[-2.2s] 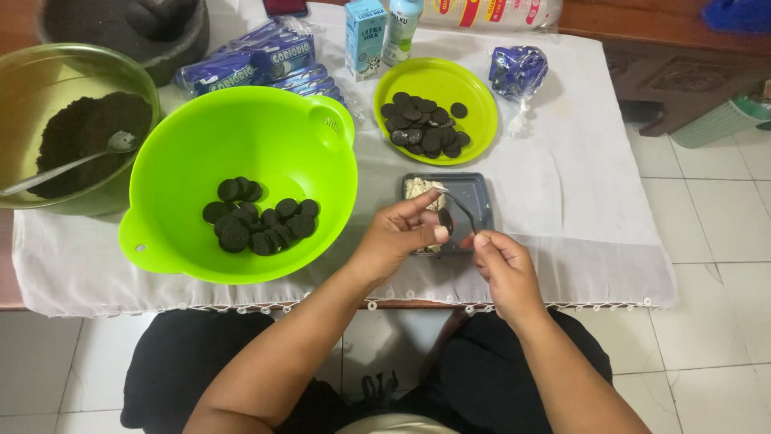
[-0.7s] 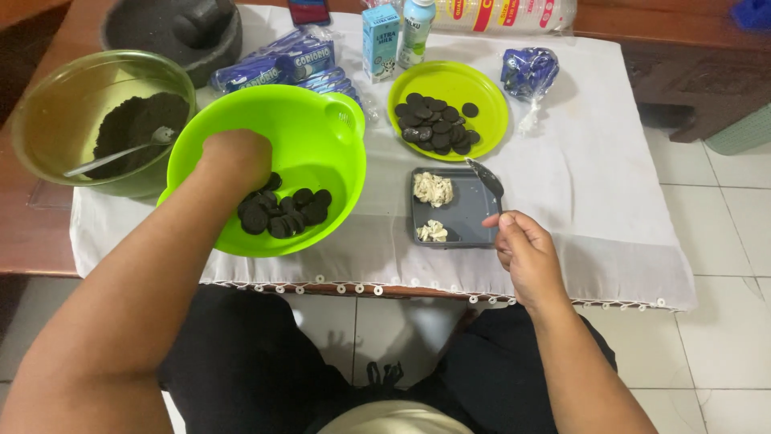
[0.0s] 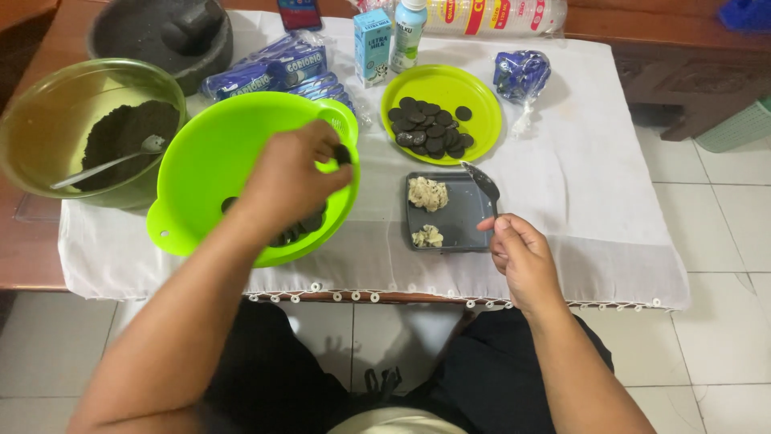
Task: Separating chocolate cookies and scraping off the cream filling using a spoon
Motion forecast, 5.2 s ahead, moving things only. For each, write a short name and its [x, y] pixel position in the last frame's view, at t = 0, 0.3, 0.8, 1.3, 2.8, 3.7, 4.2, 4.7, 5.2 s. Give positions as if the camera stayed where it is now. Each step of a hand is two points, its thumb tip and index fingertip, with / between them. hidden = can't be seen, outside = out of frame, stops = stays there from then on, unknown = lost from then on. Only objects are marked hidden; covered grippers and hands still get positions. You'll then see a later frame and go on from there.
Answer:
metal spoon: [493, 200] [491, 198] [469, 208] [504, 196] [465, 207] [525, 185] [490, 190] [481, 198] [455, 209]
chocolate cookie with cream: [342, 154] [447, 225] [449, 226] [462, 218] [444, 243] [485, 218] [458, 220] [447, 207] [421, 190]
chocolate cookie half: hidden hidden hidden [447, 222] [442, 194] hidden hidden hidden hidden
left hand: [345, 178]/[333, 150] [451, 245]/[449, 214] [447, 228]/[443, 217] [448, 226]/[448, 214] [440, 203]/[435, 184] [447, 163]/[444, 153] [452, 231]/[456, 206] [451, 221]/[446, 190] [435, 200]/[419, 171]
right hand: [500, 220]/[481, 223] [497, 220]/[477, 222] [452, 235]/[456, 224] [475, 218]/[476, 214] [459, 244]/[456, 244] [496, 218]/[497, 217] [469, 219]/[471, 220] [485, 219]/[467, 224] [472, 237]/[457, 241]

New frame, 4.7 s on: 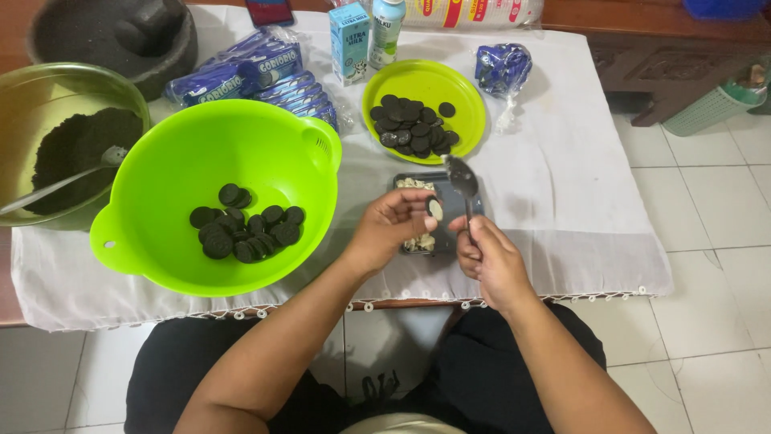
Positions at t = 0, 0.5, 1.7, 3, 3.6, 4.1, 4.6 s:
metal spoon: [467, 199] [441, 211] [448, 217] [459, 230] [465, 226] [462, 207] [487, 190]
chocolate cookie with cream: [434, 210] [406, 193] [435, 217] [405, 227] [409, 199] [421, 198] [440, 170]
left hand: [438, 224]/[432, 191] [421, 203]/[403, 173] [439, 236]/[432, 213] [407, 243]/[406, 219] [403, 199]/[403, 196] [416, 204]/[419, 195] [439, 173]/[435, 166]
right hand: [473, 221]/[455, 226] [460, 239]/[445, 244] [471, 233]/[459, 247] [489, 247]/[480, 240] [493, 245]/[481, 233] [480, 237]/[473, 222] [502, 224]/[493, 209]

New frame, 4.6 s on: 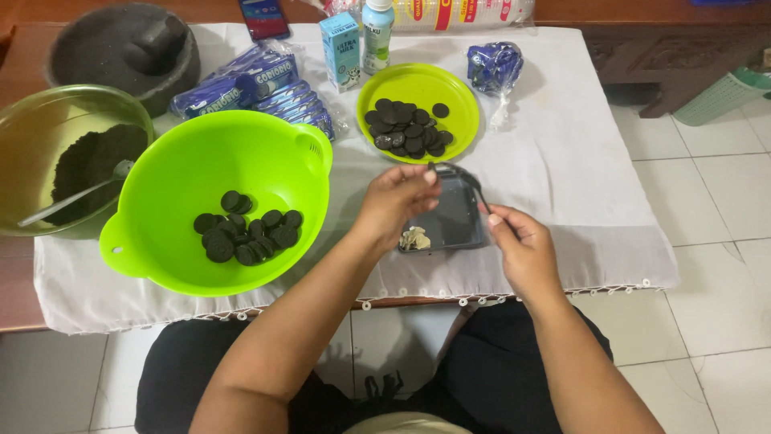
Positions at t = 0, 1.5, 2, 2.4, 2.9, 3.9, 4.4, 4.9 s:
metal spoon: [477, 190] [484, 193] [457, 210] [449, 216] [489, 190] [446, 213] stops
chocolate cookie with cream: [431, 172] [430, 84] stops
chocolate cookie with cream: [231, 200] [262, 162] [436, 226] [440, 223] [436, 221] [402, 190] [406, 192] [413, 197]
left hand: [429, 175]/[427, 169] [274, 178]/[258, 146] [435, 227]/[433, 219] [442, 226]/[436, 221] [439, 228]/[442, 208] [419, 206]/[403, 178] [423, 209]/[405, 181] [429, 214]/[415, 185]
right hand: [493, 223]/[484, 208] [495, 224]/[487, 211] [449, 238]/[452, 222] [447, 233]/[446, 228] [470, 213]/[468, 209] [464, 242]/[451, 235] [459, 244]/[449, 238] [458, 247]/[446, 244]

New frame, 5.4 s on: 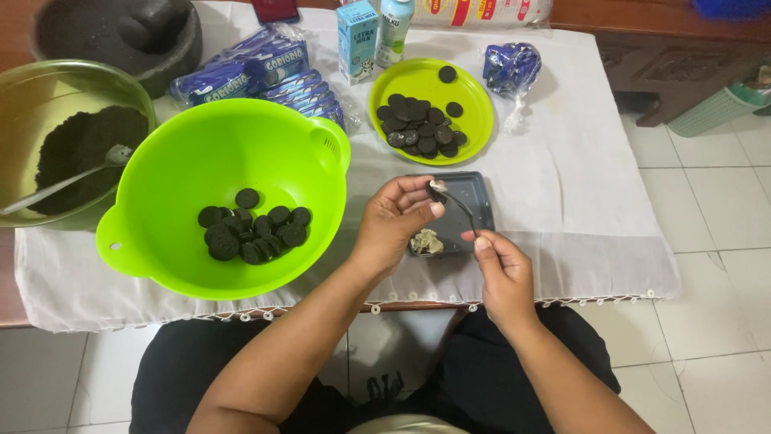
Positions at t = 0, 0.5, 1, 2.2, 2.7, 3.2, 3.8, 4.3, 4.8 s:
metal spoon: [465, 211] [483, 204] [525, 200] [524, 202] [486, 200] [477, 201] [524, 186] [537, 179] [486, 193]
chocolate cookie with cream: [435, 190] [446, 203] hidden hidden hidden hidden hidden hidden hidden
chocolate cookie with cream: [247, 199] [247, 199] [247, 199] [274, 162] [453, 214] [457, 213] [492, 207] [507, 203] [470, 222]
left hand: [444, 208]/[431, 178] [451, 217]/[443, 179] [440, 107]/[430, 124] [281, 180]/[261, 156] [455, 224]/[453, 211] [455, 224]/[450, 214] [445, 204]/[450, 189] [477, 141]/[448, 103] [474, 248]/[467, 205]
right hand: [478, 240]/[464, 236] [491, 233]/[475, 227] [528, 225]/[510, 217] [528, 227]/[510, 219] [472, 230]/[473, 217] [470, 226]/[468, 221] [507, 213]/[500, 213] [517, 208]/[515, 214] [478, 221]/[483, 231]

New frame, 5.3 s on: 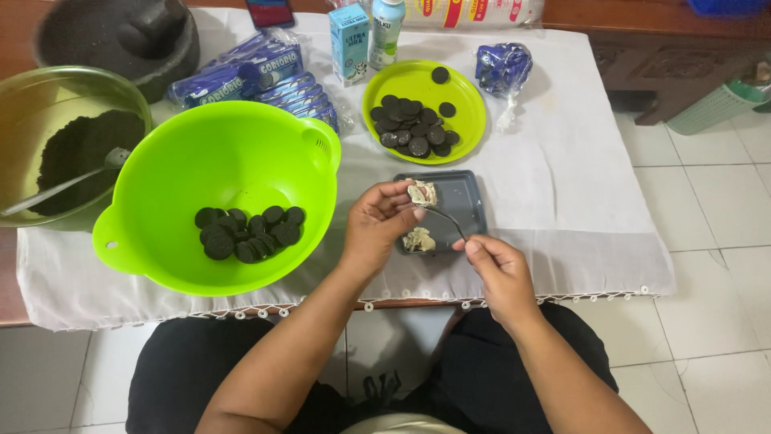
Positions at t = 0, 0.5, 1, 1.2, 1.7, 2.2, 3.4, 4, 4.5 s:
metal spoon: [448, 218] [449, 216] [444, 221] [453, 214] [475, 202] [516, 198] [502, 204] [500, 193] [462, 177]
chocolate cookie with cream: [414, 193] [426, 208] [415, 196] [429, 209] [454, 227] hidden hidden hidden hidden
chocolate cookie with cream: hidden hidden hidden hidden hidden hidden hidden [323, 170] [441, 205]
left hand: [424, 214]/[410, 184] [429, 222]/[418, 198] [426, 215]/[413, 187] [431, 226]/[419, 199] [456, 242]/[450, 200] [443, 100]/[402, 105] [219, 236]/[223, 220] [314, 173]/[312, 155] [429, 200]/[431, 188]
right hand: [466, 241]/[456, 239] [464, 241]/[452, 242] [460, 245]/[448, 246] [467, 236]/[454, 239] [488, 228]/[474, 227] [521, 222]/[503, 223] [508, 225]/[490, 230] [506, 216]/[482, 220] [453, 209]/[450, 202]

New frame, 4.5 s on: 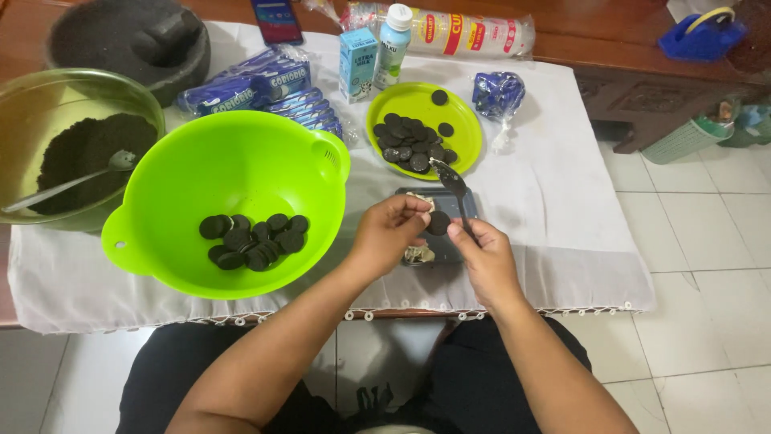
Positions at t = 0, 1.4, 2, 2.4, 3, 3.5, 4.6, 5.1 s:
metal spoon: [459, 198] [486, 172] [453, 188] [447, 232] [465, 232] [449, 245] [459, 250] [459, 260]
chocolate cookie with cream: [437, 223] [429, 217] [414, 201] [420, 210] [427, 225] [435, 238] [405, 249] [407, 231]
left hand: [427, 218]/[428, 207] [429, 225]/[426, 208] [419, 217]/[412, 192] [426, 227]/[416, 199] [430, 242]/[421, 217] [438, 250]/[433, 232] [407, 262]/[402, 242] [404, 241]/[402, 238]
right hand: [450, 227]/[446, 221] [469, 202]/[468, 200] [469, 210]/[455, 211] [463, 259]/[451, 255] [475, 252]/[462, 268] [469, 263]/[460, 275] [485, 270]/[477, 259] [484, 275]/[475, 269]

